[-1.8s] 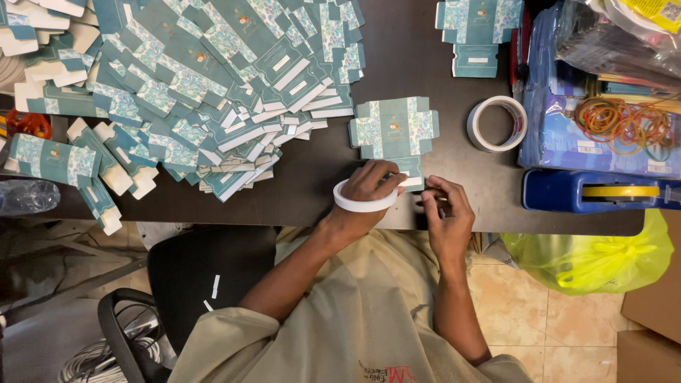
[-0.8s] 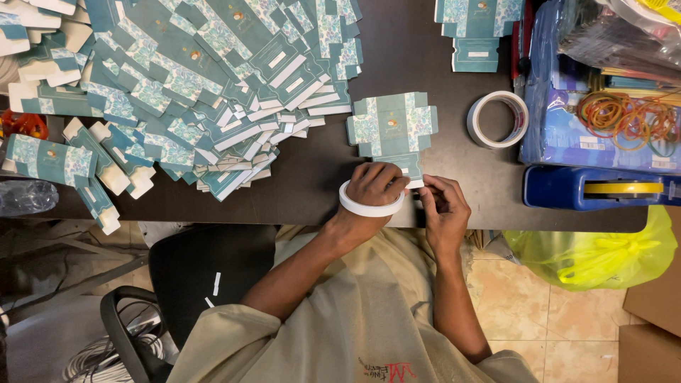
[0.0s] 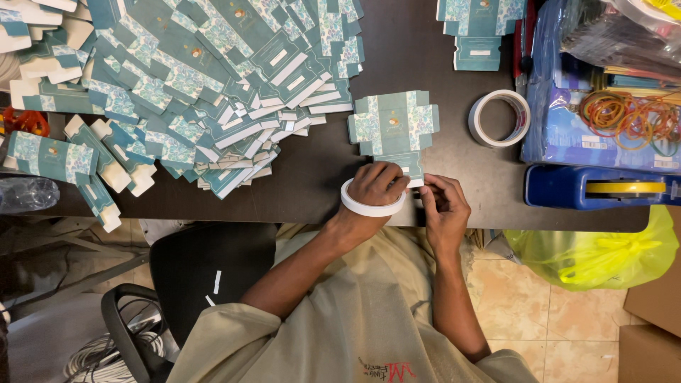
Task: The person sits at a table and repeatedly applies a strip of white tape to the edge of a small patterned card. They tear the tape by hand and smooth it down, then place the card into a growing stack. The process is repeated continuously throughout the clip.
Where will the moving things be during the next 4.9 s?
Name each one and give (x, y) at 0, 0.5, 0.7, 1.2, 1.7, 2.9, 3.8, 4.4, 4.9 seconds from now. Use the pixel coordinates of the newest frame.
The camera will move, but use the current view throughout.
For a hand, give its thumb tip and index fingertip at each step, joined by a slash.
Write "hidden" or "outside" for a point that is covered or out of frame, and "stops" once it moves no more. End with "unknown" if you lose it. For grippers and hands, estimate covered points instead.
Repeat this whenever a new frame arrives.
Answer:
narrow white tape roll: (373, 197) (374, 198) (374, 198) (374, 198) (370, 199) (336, 194) stops
left hand: (405, 184)/(402, 184) (403, 184)/(403, 184) (404, 184)/(403, 184) (407, 186)/(403, 183) (405, 187)/(403, 182) (377, 178)/(388, 172) (378, 179)/(389, 173) (368, 181)/(385, 173) (370, 197)/(390, 176)
right hand: (425, 184)/(428, 174) (431, 184)/(427, 175) (431, 183)/(427, 175) (432, 180)/(427, 176) (424, 175)/(426, 176) (420, 176)/(424, 178) (402, 181)/(422, 164) (376, 181)/(387, 163) (380, 178)/(387, 163)

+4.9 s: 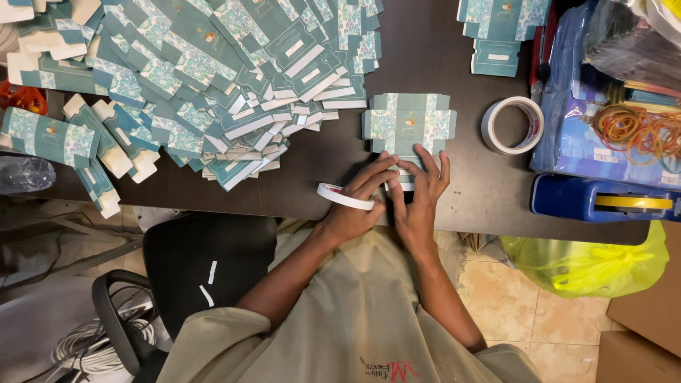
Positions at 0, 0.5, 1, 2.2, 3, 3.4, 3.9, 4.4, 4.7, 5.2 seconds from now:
narrow white tape roll: (346, 196) (352, 187) (320, 177) (282, 220) (315, 209) (324, 199) (321, 190) (327, 190) (354, 188) (372, 186)
teal floral box card: (410, 128) (407, 127) (408, 114) (303, 14) stops
teal floral box card: hidden hidden (399, 130) (399, 130) (399, 130) (399, 130) (399, 130) (382, 116) (379, 114) (383, 110)
left hand: (379, 196)/(402, 176) (398, 194)/(399, 174) (379, 146)/(380, 146) (313, 196)/(324, 183) (344, 200)/(365, 186) (365, 191)/(377, 173) (360, 179)/(364, 170) (367, 176)/(370, 166) (389, 171)/(390, 163) (398, 168)/(401, 169)
right hand: (391, 178)/(399, 162) (459, 183)/(443, 167) (457, 183)/(441, 169) (352, 188)/(344, 164) (358, 200)/(353, 190) (378, 193)/(375, 183) (444, 172)/(464, 147) (413, 157)/(432, 130) (432, 154)/(429, 134) (436, 153)/(426, 140)

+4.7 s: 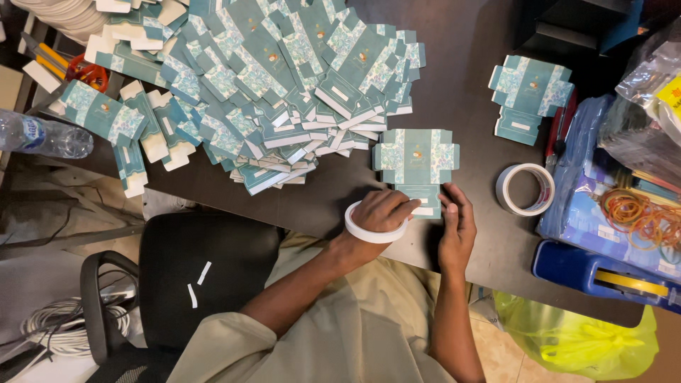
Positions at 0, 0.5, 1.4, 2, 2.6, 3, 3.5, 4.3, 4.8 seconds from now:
narrow white tape roll: (376, 221) (392, 223) (393, 223) (363, 215) (361, 217) stops
left hand: (412, 212)/(415, 205) (421, 211)/(423, 213) (419, 212)/(422, 213) (404, 209)/(410, 205) (400, 208)/(409, 206) (399, 209)/(409, 207) (401, 210)/(409, 206) (389, 211)/(407, 207) (392, 213)/(411, 207)
right hand: (453, 204)/(453, 186) (457, 204)/(449, 190) (447, 205)/(446, 191) (441, 208)/(444, 193) (442, 208)/(445, 193) (442, 208)/(446, 194) (417, 208)/(430, 191) (398, 210)/(411, 194) (399, 209)/(411, 193)

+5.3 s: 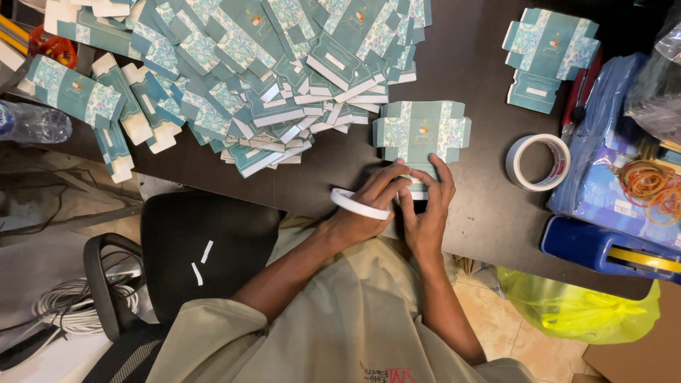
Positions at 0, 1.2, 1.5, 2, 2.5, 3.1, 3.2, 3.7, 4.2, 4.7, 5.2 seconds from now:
narrow white tape roll: (360, 203) (367, 192) (332, 190) (256, 157) (371, 210) (377, 212) (378, 212) (383, 201) (387, 204) stops
teal floral box card: (424, 135) (423, 129) (423, 120) (282, 27) stops
teal floral box card: hidden hidden (450, 135) (450, 135) (450, 135) (450, 135) (450, 135) (450, 135) (461, 124) stops
left hand: (387, 202)/(412, 185) (413, 180)/(405, 176) (394, 155)/(394, 153) (299, 117)/(296, 92) (417, 221)/(430, 169) (425, 206)/(433, 200) (427, 204)/(428, 202) (431, 190)/(427, 183) (429, 196)/(428, 191) stops
right hand: (401, 188)/(412, 171) (468, 201)/(452, 177) (465, 199)/(449, 177) (462, 198)/(449, 179) (391, 225)/(401, 209) (427, 211)/(437, 200) (437, 208)/(448, 198) (465, 194)/(461, 187) (444, 197)/(450, 185) (443, 196)/(451, 185) (450, 196)/(449, 186)

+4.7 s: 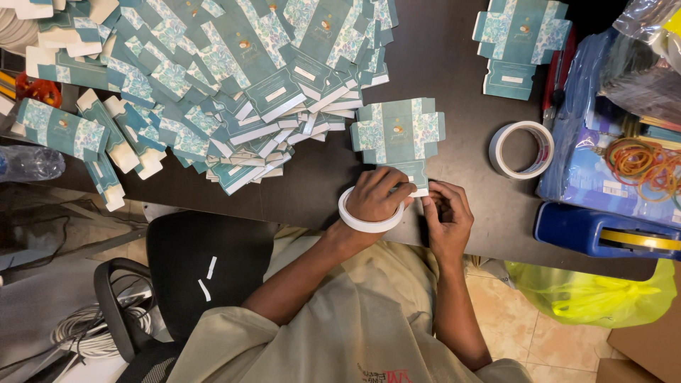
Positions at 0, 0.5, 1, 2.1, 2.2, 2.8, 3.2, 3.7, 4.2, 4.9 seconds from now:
narrow white tape roll: (370, 210) (371, 209) (372, 209) (353, 201) (342, 206) (340, 207) (340, 208) (341, 208) (340, 210) (335, 210)
left hand: (414, 195)/(409, 191) (414, 194)/(408, 191) (416, 194)/(406, 194) (399, 200)/(397, 186) (386, 190)/(394, 185) (383, 190)/(394, 186) (382, 190)/(395, 186) (383, 190)/(395, 185) (383, 192)/(393, 187) (370, 198)/(393, 188)
right hand: (427, 195)/(433, 183) (434, 194)/(432, 184) (430, 187)/(431, 182) (428, 186)/(431, 185) (428, 186)/(432, 185) (429, 186)/(432, 186) (429, 186)/(432, 186) (406, 191)/(430, 170) (387, 191)/(413, 166) (383, 194)/(413, 166)

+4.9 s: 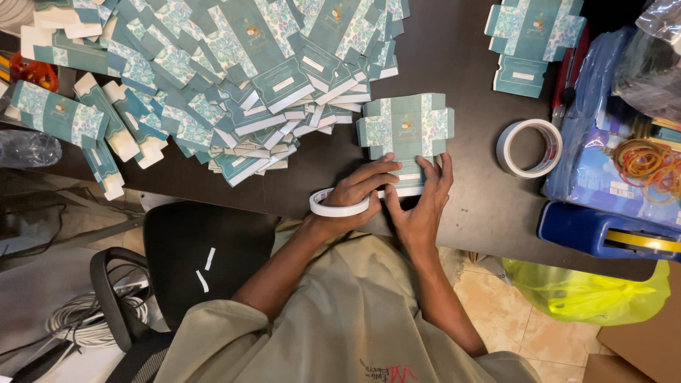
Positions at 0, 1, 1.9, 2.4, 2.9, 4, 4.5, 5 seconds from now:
narrow white tape roll: (339, 202) (343, 207) (349, 196) (277, 189) (308, 188) (358, 204) (374, 201) (377, 197)
teal floral box card: (406, 130) (406, 128) (406, 126) (385, 90) (263, 8) stops
left hand: (376, 192)/(399, 181) (394, 198)/(401, 180) (404, 186)/(397, 175) (316, 128)/(327, 123) (348, 163)/(352, 120) (401, 198)/(403, 192) (413, 194)/(409, 187) (415, 190)/(413, 184)
right hand: (388, 188)/(419, 160) (426, 189)/(426, 163) (444, 193)/(447, 164) (446, 193)/(442, 165) (437, 194)/(448, 174) (416, 202)/(425, 185) (435, 191)/(442, 174) (433, 190)/(441, 177)

